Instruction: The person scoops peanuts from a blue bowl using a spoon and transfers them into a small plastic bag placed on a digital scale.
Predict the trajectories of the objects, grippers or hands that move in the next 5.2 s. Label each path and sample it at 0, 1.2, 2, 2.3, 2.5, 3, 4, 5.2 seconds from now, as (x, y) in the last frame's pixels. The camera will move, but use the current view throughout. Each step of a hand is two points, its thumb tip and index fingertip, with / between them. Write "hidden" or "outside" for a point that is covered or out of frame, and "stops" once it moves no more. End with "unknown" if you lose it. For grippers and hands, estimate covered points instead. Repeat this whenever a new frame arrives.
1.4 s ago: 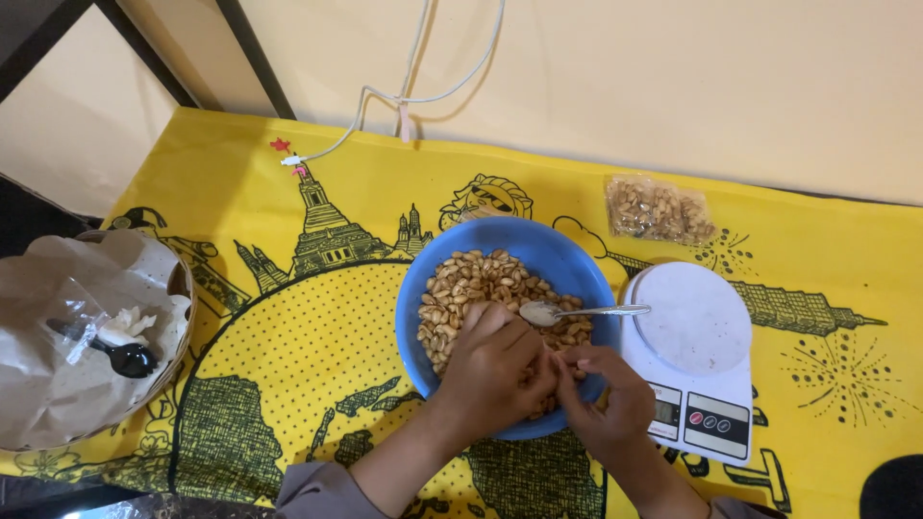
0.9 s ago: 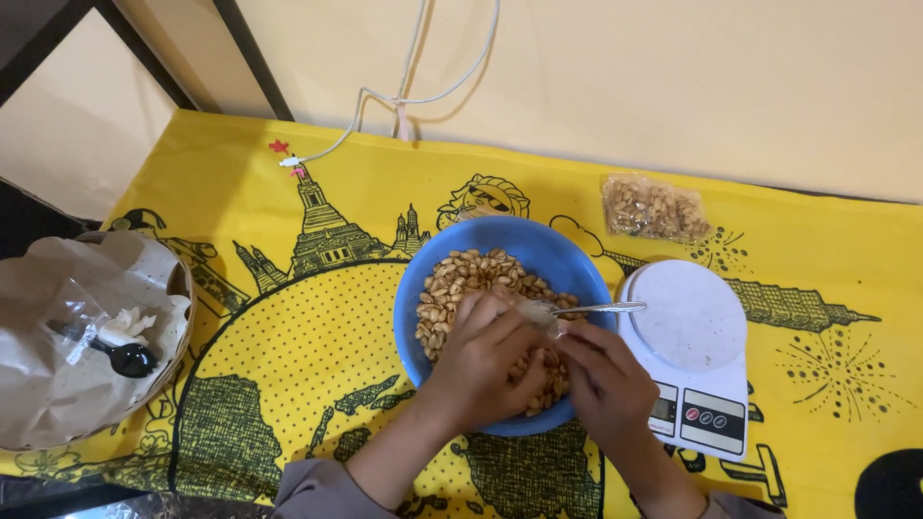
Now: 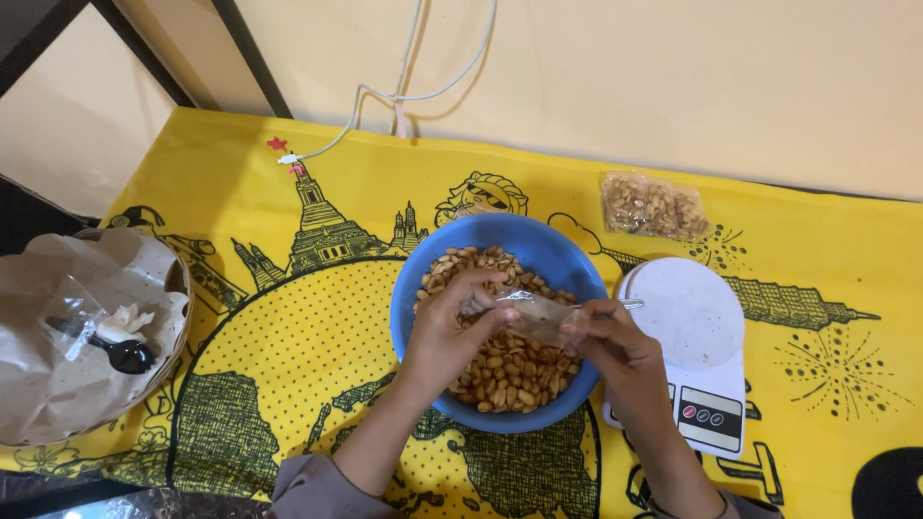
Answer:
small clear plastic bag: (534, 314) (488, 291) (489, 289) (492, 290) (494, 293) (498, 297) (508, 314) (510, 297)
left hand: (511, 315)/(504, 279) (510, 306)/(501, 271) (502, 298)/(495, 270) (507, 304)/(502, 270) (507, 306)/(504, 271) (508, 308)/(506, 274) (525, 335)/(522, 292) (496, 300)/(492, 267)
right hand: (578, 337)/(567, 325) (600, 306)/(619, 291) (608, 299)/(591, 300) (610, 296)/(592, 300) (617, 296)/(599, 301) (629, 296)/(610, 300) (614, 317)/(600, 315) (637, 324)/(620, 318)

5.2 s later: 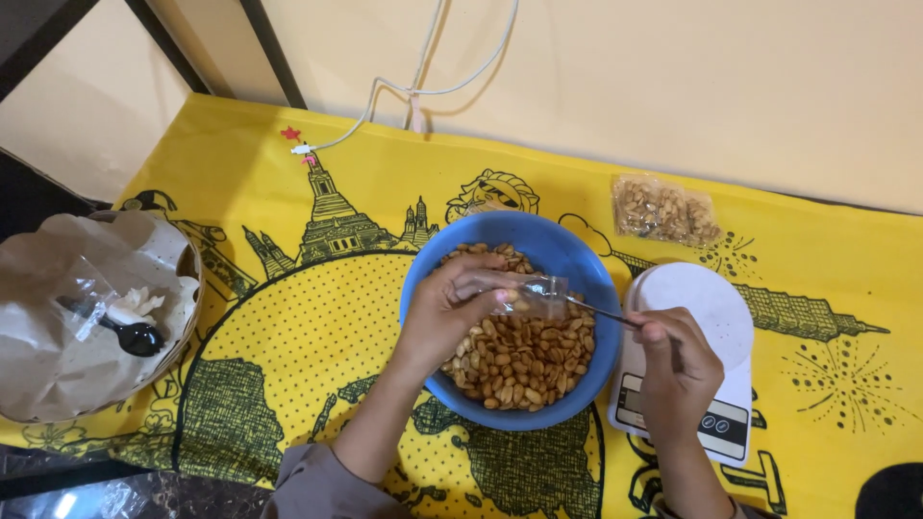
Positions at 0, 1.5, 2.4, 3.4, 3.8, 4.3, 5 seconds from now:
metal spoon: (591, 308) (596, 315) (603, 322) (583, 320) (581, 321) (568, 347) (628, 304)
small clear plastic bag: (522, 296) (526, 306) (524, 302) (519, 309) (523, 312) (511, 354) (486, 319)
left hand: (508, 297)/(505, 264) (522, 329)/(521, 270) (519, 318)/(510, 265) (516, 311)/(519, 298) (516, 313)/(522, 294) (516, 329)/(539, 344) (497, 290)/(509, 298)
right hand: (649, 328)/(631, 321) (660, 325)/(635, 319) (671, 328)/(644, 324) (638, 338)/(616, 327) (634, 335)/(614, 324) (626, 335)/(597, 341) (698, 313)/(676, 320)

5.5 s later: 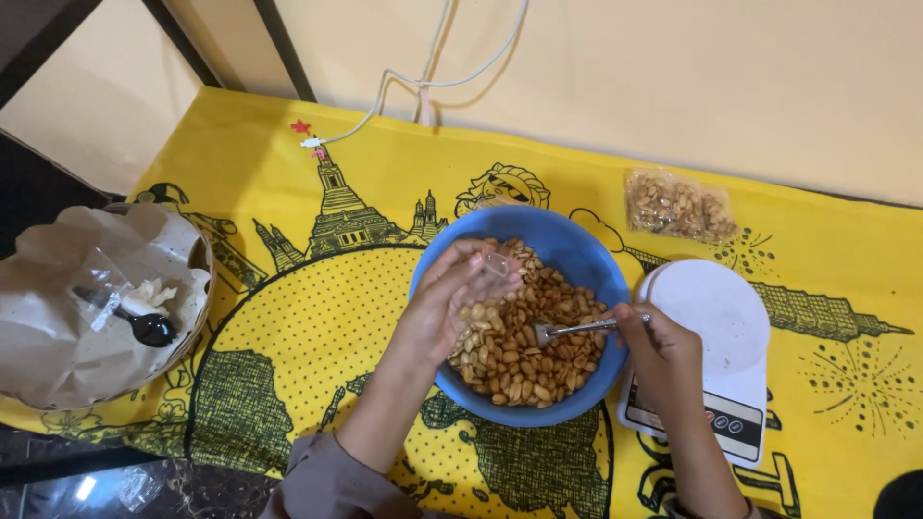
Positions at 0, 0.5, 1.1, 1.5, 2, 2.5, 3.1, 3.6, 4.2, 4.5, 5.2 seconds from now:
metal spoon: (588, 327) (608, 321) (636, 318) (611, 331) (623, 328) (593, 310) (587, 314) (603, 310) (621, 313) (595, 328) (633, 310)
small clear plastic bag: (483, 293) (487, 294) (527, 340) (525, 344) (525, 343) (489, 298) (488, 299) (488, 300) (516, 331) (519, 338) (531, 319)
left hand: (477, 260)/(493, 251) (481, 256)/(503, 252) (541, 309)/(560, 328) (545, 310)/(561, 327) (541, 313)/(557, 329) (477, 255)/(511, 267) (479, 256)/(507, 265) (484, 260)/(507, 266) (528, 293)/(546, 314) (534, 299)/(557, 326) (549, 341)/(567, 317)
right hand: (620, 303)/(604, 316) (657, 301)/(634, 311) (704, 308)/(681, 314) (675, 328)/(649, 329) (686, 329)/(662, 330) (630, 303)/(619, 310) (613, 302)/(603, 312) (654, 299)/(632, 303) (679, 308)/(653, 310) (646, 324)/(626, 326) (702, 328)/(680, 325)

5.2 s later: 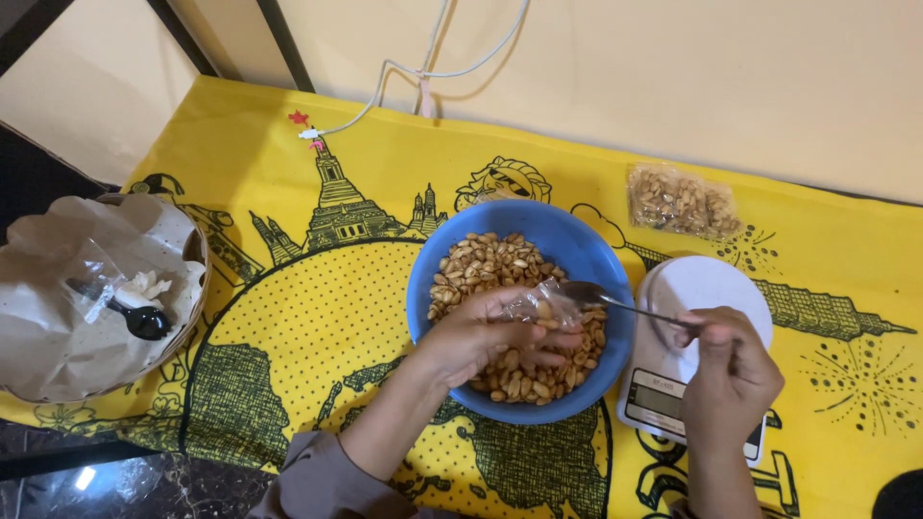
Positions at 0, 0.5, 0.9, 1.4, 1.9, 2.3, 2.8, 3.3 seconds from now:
metal spoon: (635, 308) (627, 323) (625, 323) (615, 328) (606, 330) (624, 321) (645, 296) (586, 320)
small clear plastic bag: (531, 317) (531, 324) (535, 326) (537, 337) (534, 338) (531, 334) (515, 308) (492, 286)
left hand: (549, 339)/(568, 315) (550, 343)/(571, 316) (549, 331)/(570, 327) (546, 326)/(576, 323) (533, 299)/(563, 318) (533, 304)/(555, 310) (514, 280)/(557, 283) (478, 251)/(512, 241)
right hand: (705, 327)/(683, 324) (706, 334)/(676, 326) (699, 333)/(670, 326) (689, 333)/(655, 328) (677, 334)/(647, 328) (696, 336)/(665, 327) (730, 308)/(701, 307) (636, 315)/(616, 322)

